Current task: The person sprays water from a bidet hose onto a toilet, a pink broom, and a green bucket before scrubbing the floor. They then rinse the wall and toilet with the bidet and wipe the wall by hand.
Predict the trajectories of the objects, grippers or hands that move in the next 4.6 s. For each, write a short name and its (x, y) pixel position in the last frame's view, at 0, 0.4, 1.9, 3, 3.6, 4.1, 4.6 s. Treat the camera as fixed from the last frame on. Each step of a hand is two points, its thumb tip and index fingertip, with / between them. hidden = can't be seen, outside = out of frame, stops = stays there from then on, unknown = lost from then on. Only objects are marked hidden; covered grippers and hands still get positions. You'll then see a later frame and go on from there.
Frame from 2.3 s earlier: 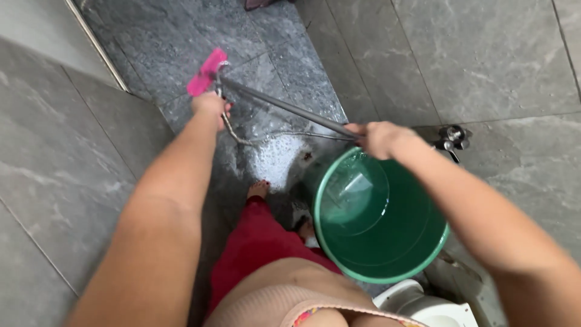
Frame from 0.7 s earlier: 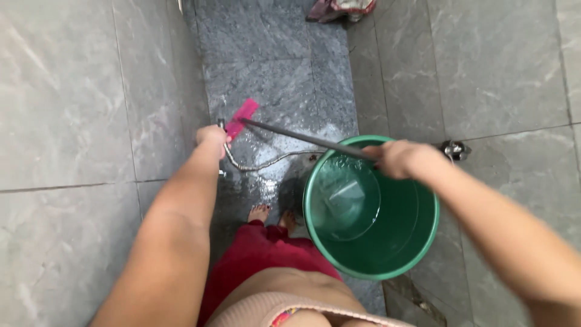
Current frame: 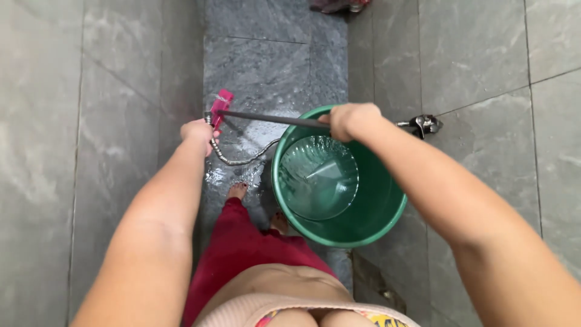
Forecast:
pink scrub broom with gray handle: (271, 119) (295, 118) (366, 69) (371, 77) (390, 85) (379, 91) (386, 76)
chrome bidet sprayer with metal hose: (210, 134) (201, 141) (231, 94) (253, 96) stops
left hand: (209, 127)/(214, 119) (202, 136)/(204, 127) (235, 92)/(237, 86) (251, 98)/(255, 93) (249, 99)/(255, 98) stops
right hand: (340, 132)/(321, 120) (377, 87)/(354, 87) (458, 46)/(453, 39) (479, 67)/(467, 58) (499, 67)/(487, 60) (488, 70)/(473, 63) (494, 65)/(480, 56)

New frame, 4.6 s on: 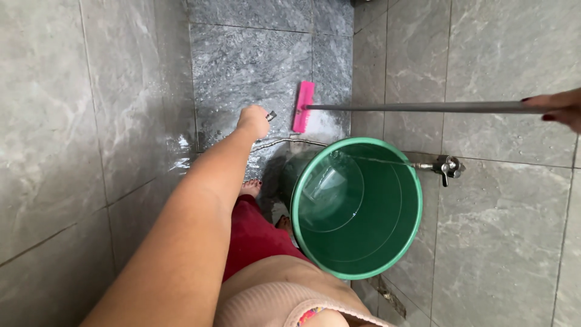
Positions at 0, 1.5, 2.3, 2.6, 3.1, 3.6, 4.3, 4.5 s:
pink scrub broom with gray handle: (409, 107) (412, 133) (371, 123) (312, 125) (291, 232) (285, 268) (309, 313) (313, 310)
chrome bidet sprayer with metal hose: (266, 120) (264, 114) (263, 109) (246, 116) (214, 165) (227, 230) (222, 241) (215, 233)
left hand: (261, 123)/(264, 125) (264, 118)/(269, 112) (262, 115)/(268, 105) (243, 120)/(254, 115) (214, 174)/(217, 164) (224, 232)/(237, 224) (232, 251)/(231, 247) (228, 235)/(222, 234)
right hand: (528, 119)/(515, 107) (510, 138)/(485, 129) (446, 151)/(439, 136) (354, 186)/(345, 171) (329, 275)/(324, 257) (326, 324)/(319, 308) outside outside

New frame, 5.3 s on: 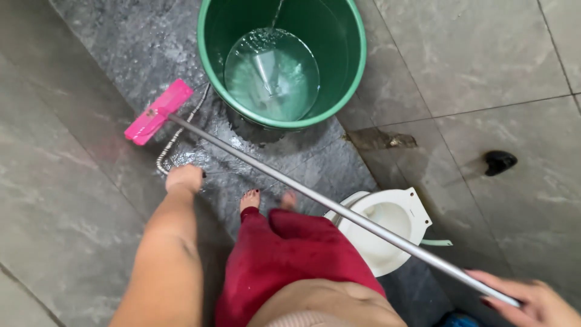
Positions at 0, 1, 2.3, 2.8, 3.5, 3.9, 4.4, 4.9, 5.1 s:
pink scrub broom with gray handle: (313, 195) (390, 242) (409, 237) (379, 191) (379, 206) (364, 207) (383, 202) (387, 199) (377, 189)
chrome bidet sprayer with metal hose: (182, 175) (226, 193) (358, 206) (372, 186) (356, 189) (348, 196) (363, 191) (356, 191) (340, 181)
left hand: (198, 175)/(196, 177) (235, 197)/(244, 192) (356, 212)/(365, 206) (377, 193)/(389, 174) (415, 154)/(422, 184) (372, 179)/(367, 182) (382, 178)/(396, 177) (365, 178)/(369, 181) (305, 176)/(300, 175)
right hand: (485, 296)/(467, 269) outside/(491, 309) (454, 308)/(465, 302) (371, 187)/(375, 176) (367, 186)/(373, 179) (354, 187)/(364, 179) (372, 182)/(377, 179) (379, 184)/(384, 184) (374, 177)/(379, 177)

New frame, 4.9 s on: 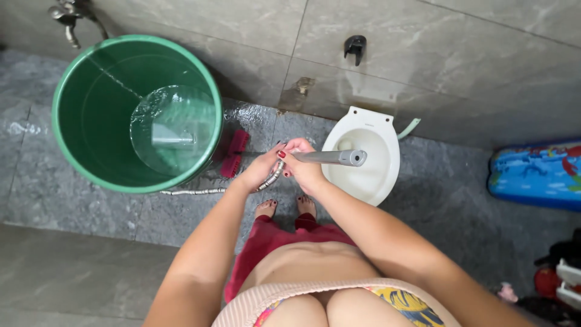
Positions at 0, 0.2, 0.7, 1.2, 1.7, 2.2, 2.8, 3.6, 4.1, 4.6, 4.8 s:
pink scrub broom with gray handle: (300, 156) (285, 157) (279, 149) (279, 143) (310, 142) (370, 167) (382, 189) (362, 227) (331, 293) (330, 279) (316, 275)
chrome bidet sprayer with metal hose: (278, 169) (272, 167) (270, 162) (277, 159) (304, 152) (313, 146) (321, 159) (325, 149) (320, 148) (317, 163) (318, 175)
left hand: (278, 153)/(289, 149) (254, 182)/(254, 182) (136, 198)/(139, 191) (209, 127)/(217, 129) (294, 173)/(277, 149) (309, 152)/(321, 137) (319, 162)/(326, 157) (328, 154)/(331, 146) (319, 151)/(324, 149) (314, 166)/(318, 163) (314, 177)/(319, 175)
right hand: (283, 153)/(288, 148) (275, 151)/(280, 147) (265, 148)/(270, 142) (270, 141)/(275, 134) (306, 135)/(312, 130) (381, 166)/(384, 154) (379, 181)/(374, 179) (361, 239)/(362, 243) (329, 308)/(330, 309) (326, 288)/(329, 292) (309, 286)/(311, 289)

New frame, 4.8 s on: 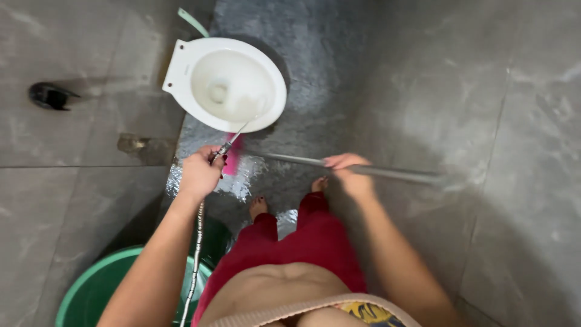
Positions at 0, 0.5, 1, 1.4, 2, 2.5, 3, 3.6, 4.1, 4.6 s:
pink scrub broom with gray handle: (327, 163) (352, 168) (330, 174) (281, 167) (283, 173) (273, 177) (285, 168) (266, 169) (280, 168) (313, 186)
chrome bidet sprayer with metal hose: (220, 153) (223, 153) (195, 155) (172, 153) (147, 171) (164, 176) (188, 171) (197, 176) (222, 172) (229, 171)
left hand: (221, 158)/(221, 151) (225, 159)/(224, 151) (199, 157)/(197, 148) (177, 152)/(173, 145) (152, 178)/(139, 173) (161, 180)/(167, 168) (186, 178)/(190, 169) (193, 179)/(199, 170) (216, 177)/(224, 167) (225, 175)/(231, 163)
right hand: (336, 171)/(339, 171) (348, 173)/(351, 171) (333, 178)/(337, 177) (286, 176)/(289, 176) (291, 180)/(295, 179) (282, 182)/(287, 182) (296, 176)/(303, 177) (281, 179)/(282, 176) (316, 165)/(313, 172) (359, 185)/(356, 185)

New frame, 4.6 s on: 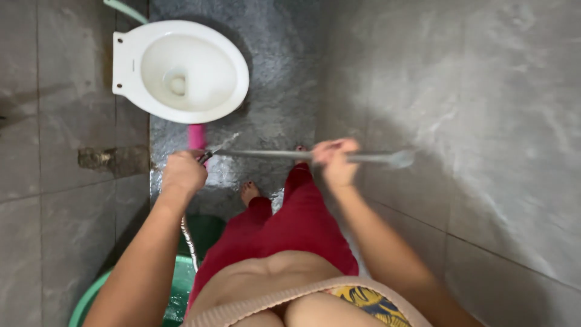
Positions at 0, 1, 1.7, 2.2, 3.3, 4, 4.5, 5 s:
pink scrub broom with gray handle: (290, 155) (266, 167) (250, 159) (277, 146) (349, 125) (312, 165) (319, 192) (303, 157)
chrome bidet sprayer with metal hose: (201, 160) (205, 153) (189, 157) (181, 159) (251, 120) (275, 142) (279, 145) (247, 85)
left hand: (197, 165)/(202, 151) (203, 159)/(207, 143) (187, 163)/(191, 144) (181, 169)/(180, 151) (248, 130)/(255, 114) (275, 151)/(279, 136) (280, 148)/(281, 138) (247, 86)/(247, 74)
right hand: (336, 144)/(334, 145) (297, 175)/(291, 168) (284, 166)/(285, 166) (318, 148)/(321, 145) (361, 124)/(372, 126) (329, 209)/(324, 200) (342, 254)/(339, 239) (335, 245)/(338, 224)

